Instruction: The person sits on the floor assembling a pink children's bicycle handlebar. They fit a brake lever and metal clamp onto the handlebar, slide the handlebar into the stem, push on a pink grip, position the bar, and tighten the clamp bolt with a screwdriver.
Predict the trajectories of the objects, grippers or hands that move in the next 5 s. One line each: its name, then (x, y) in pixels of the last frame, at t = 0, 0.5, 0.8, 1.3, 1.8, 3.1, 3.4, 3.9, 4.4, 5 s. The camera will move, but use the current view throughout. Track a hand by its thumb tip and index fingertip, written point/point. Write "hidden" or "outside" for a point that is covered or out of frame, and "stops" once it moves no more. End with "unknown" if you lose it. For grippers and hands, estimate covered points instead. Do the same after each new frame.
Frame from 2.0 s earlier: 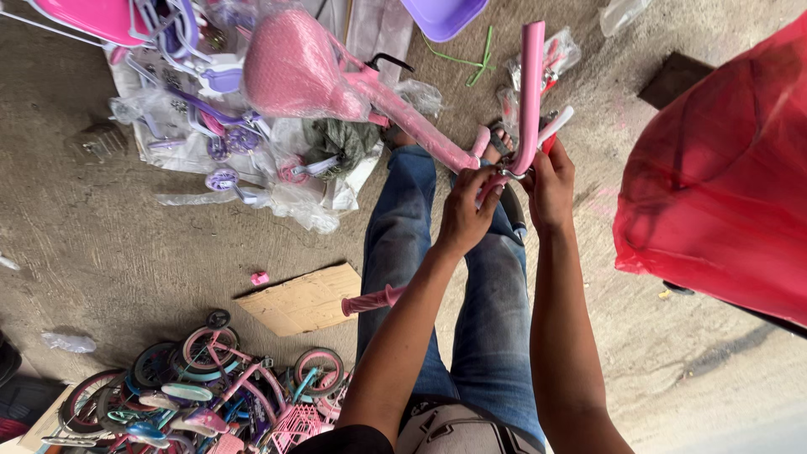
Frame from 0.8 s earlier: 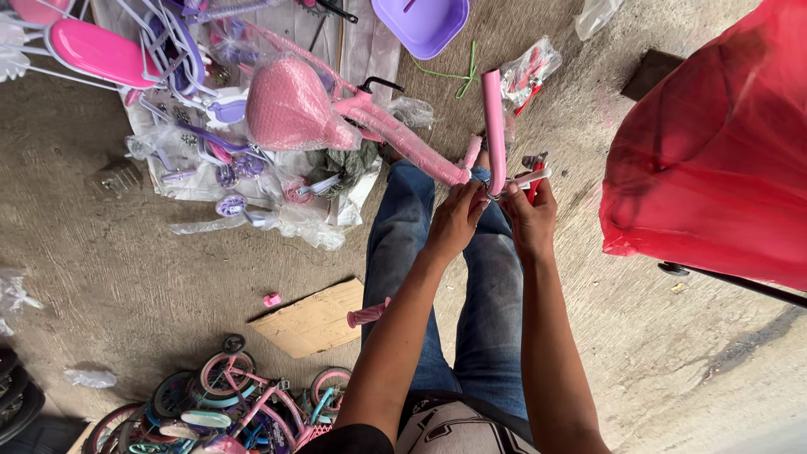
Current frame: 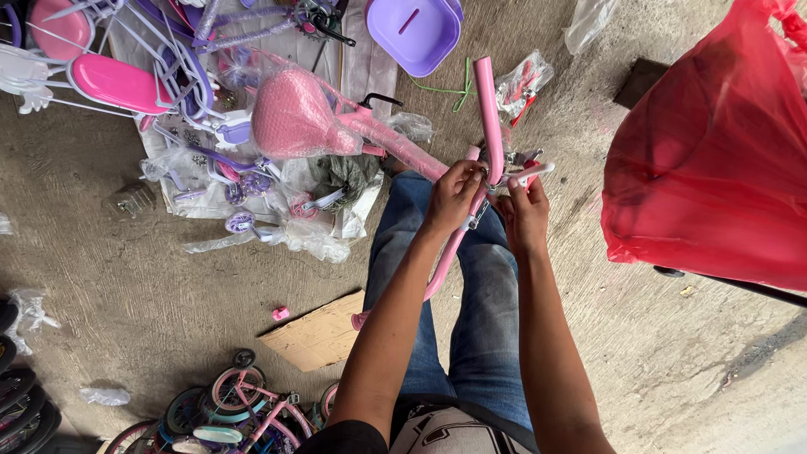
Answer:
pink handlebar: (494, 166) (498, 166) (492, 187) (469, 225) (447, 237) (458, 230) (457, 231) (458, 228) (461, 225) (468, 223)
white brake lever: (527, 173) (529, 169) (517, 198) (499, 243) (483, 257) (494, 255) (493, 255) (494, 251) (492, 246) (492, 241)
red brake lever with metal clamp: (531, 166) (526, 162) (539, 160) (486, 210) (470, 222) (485, 212) (480, 214) (482, 209) (495, 208) (506, 230)
pink bicycle frame with bubble-wrapped saddle: (363, 122) (363, 122) (347, 126) (369, 115) (384, 112) (383, 114) (383, 114) (383, 114) (383, 114) (375, 112)
left hand: (487, 164)/(492, 157) (481, 177)/(480, 168) (474, 197)/(475, 193) (460, 231)/(464, 225) (451, 246)/(452, 242) (457, 238)/(460, 234) (458, 237)/(460, 233) (457, 235)/(461, 230) (458, 239)/(461, 227) (476, 246)/(467, 215)
right hand: (513, 179)/(512, 173) (521, 184)/(513, 174) (525, 173)/(522, 172) (489, 229)/(480, 225) (466, 239)/(470, 242) (476, 235)/(472, 233) (475, 237)/(473, 234) (475, 237)/(470, 229) (492, 226)/(478, 215) (488, 249)/(483, 229)

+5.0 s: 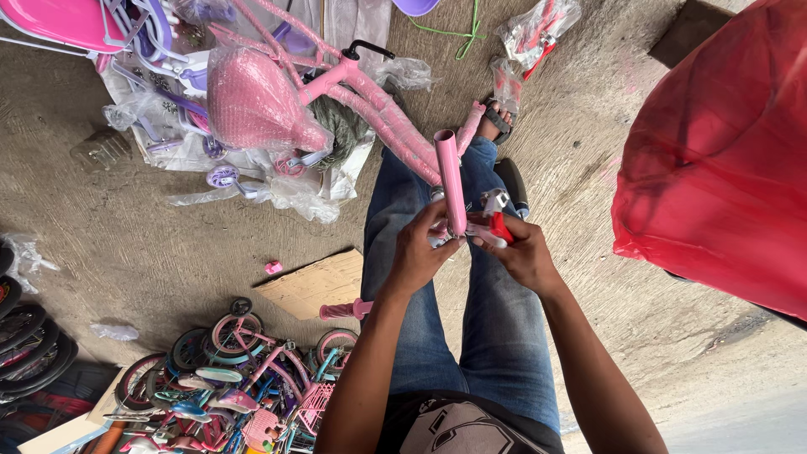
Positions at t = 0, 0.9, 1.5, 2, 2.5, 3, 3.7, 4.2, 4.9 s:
pink handlebar: (455, 212) (466, 209) (465, 211) (464, 208) (466, 204) (467, 202) (474, 197) (471, 156) (470, 189)
white brake lever: (482, 233) (510, 61) (482, 15) stops
red brake lever with metal clamp: (499, 222) (542, 89) (551, 111) (543, 137) (552, 104) (525, 87) (509, 98) (533, 121) (545, 87)
pink bicycle frame with bubble-wrapped saddle: (349, 72) (340, 78) (338, 77) (338, 80) stops
left hand: (464, 238)/(455, 204) (472, 234)/(464, 221) (467, 240)/(463, 224) (465, 192)/(473, 185) (448, 144)/(485, 134) (466, 145)/(489, 127) (512, 135)/(508, 140) (504, 149)/(498, 124) (482, 147)/(476, 106)
right hand: (477, 243)/(473, 219) (510, 100)/(512, 97) (541, 121)/(527, 109) (552, 150)/(521, 146) (568, 94)/(548, 112) (531, 88)/(518, 89) (536, 91)/(528, 65) (542, 110)/(523, 100) (540, 89)/(535, 43)

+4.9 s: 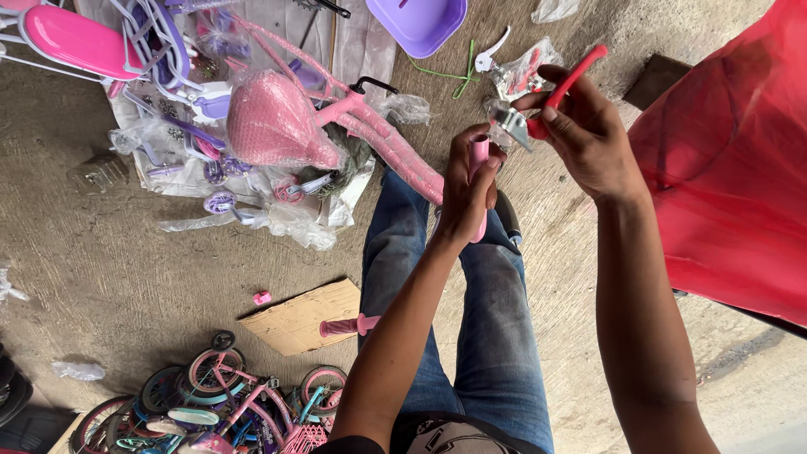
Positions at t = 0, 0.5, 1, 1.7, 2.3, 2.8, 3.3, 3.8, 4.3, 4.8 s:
pink handlebar: (479, 202) (480, 170) (480, 197) (480, 208) (480, 209) (481, 209) (483, 208) stops
red brake lever with metal clamp: (550, 108) (509, 90) (511, 88) (520, 93) (522, 106) (527, 128) (528, 124) stops
left hand: (491, 162)/(485, 128) (496, 158)/(453, 111) (495, 155)/(475, 116) (489, 149)/(478, 119) (495, 152)/(479, 128) (483, 157)/(471, 143) (475, 153)/(473, 142) (469, 143)/(480, 131) stops
right hand: (546, 109)/(540, 72) (507, 97)/(498, 67) (508, 93)/(503, 54) (516, 91)/(507, 89) (517, 117)/(510, 112) (524, 142)/(514, 130) (527, 136)/(514, 130) (532, 130)/(515, 121) (549, 126)/(519, 122) (498, 146)/(497, 133)

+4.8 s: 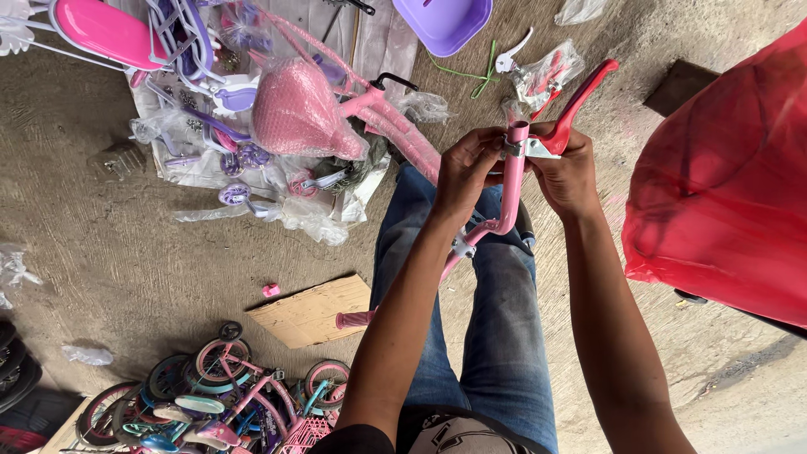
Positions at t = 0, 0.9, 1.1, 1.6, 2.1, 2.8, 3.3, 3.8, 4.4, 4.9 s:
red brake lever with metal clamp: (561, 126) (561, 127) (558, 129) (558, 130) (557, 130) (578, 103) (601, 174) (575, 171) (572, 179) (565, 201)
left hand: (500, 143)/(507, 134) (497, 146)/(503, 136) (495, 148)/(502, 139) (494, 149)/(501, 142) (497, 150)/(501, 143) (504, 156)/(506, 136) (515, 150)/(511, 118) (527, 151)/(532, 138) (528, 152)/(532, 139) (530, 158)/(533, 148)
right hand: (525, 148)/(524, 135) (518, 151)/(519, 136) (519, 153)/(518, 139) (514, 155)/(516, 144) (521, 149)/(516, 145) (555, 128)/(557, 110) (560, 166)/(574, 162) (546, 163)/(553, 156) (552, 170)/(554, 155) (565, 160)/(555, 154)

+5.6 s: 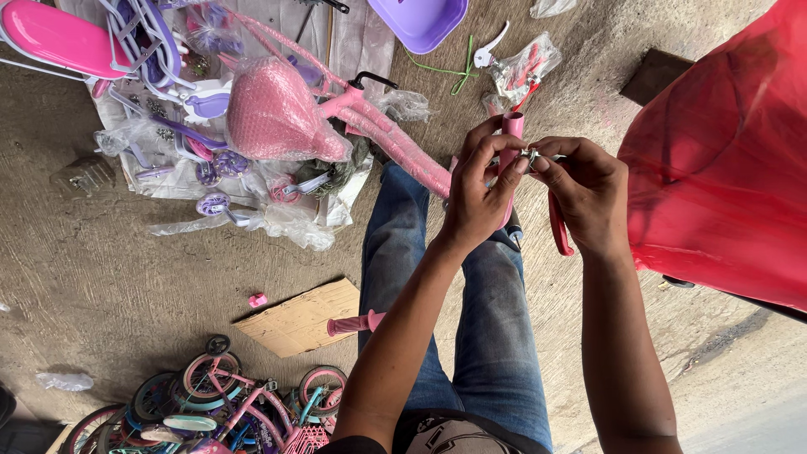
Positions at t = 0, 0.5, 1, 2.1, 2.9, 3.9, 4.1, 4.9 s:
pink handlebar: (507, 170) (510, 145) (509, 142) (508, 163) stops
red brake lever with metal clamp: (555, 208) (555, 208) (546, 192) (545, 197) (548, 172) (547, 176) stops
left hand: (524, 159)/(519, 141) (529, 162)/(526, 147) (527, 160)/(527, 146) (535, 169)/(535, 145) stops

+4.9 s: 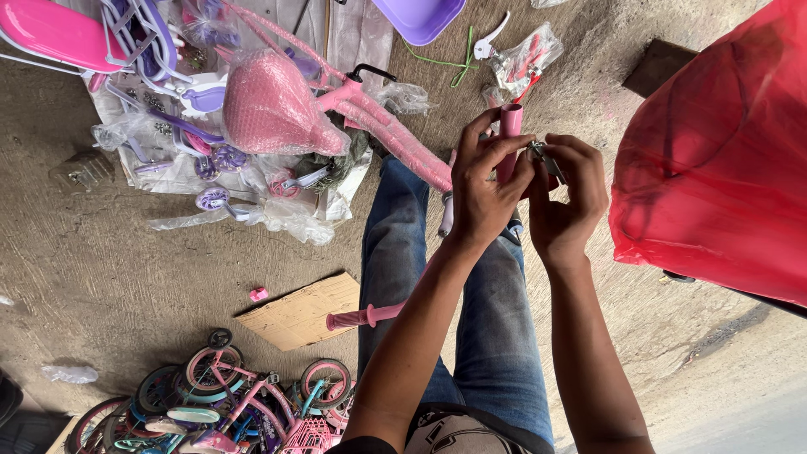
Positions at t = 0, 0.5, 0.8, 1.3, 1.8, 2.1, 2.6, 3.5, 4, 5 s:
red brake lever with metal clamp: (550, 174) (549, 173) (549, 174) (549, 174) (539, 188) (540, 191) (546, 176) (548, 172) (553, 168) (570, 156)
left hand: (527, 159)/(531, 135) (526, 157)/(531, 136) (526, 156)/(531, 136) (529, 160)/(530, 141) (532, 161)/(528, 145) (529, 162)/(528, 144) (530, 162)/(528, 144) (532, 158)/(528, 142) (533, 161)/(530, 143) (539, 153)/(549, 103)
right hand: (535, 160)/(544, 151) (535, 162)/(548, 154) (533, 162)/(548, 152) (537, 161)/(553, 154) (540, 161)/(554, 153) (542, 162)/(551, 154) (538, 162)/(552, 151) (542, 160)/(558, 148) (541, 160)/(554, 149) (582, 125)/(592, 116)

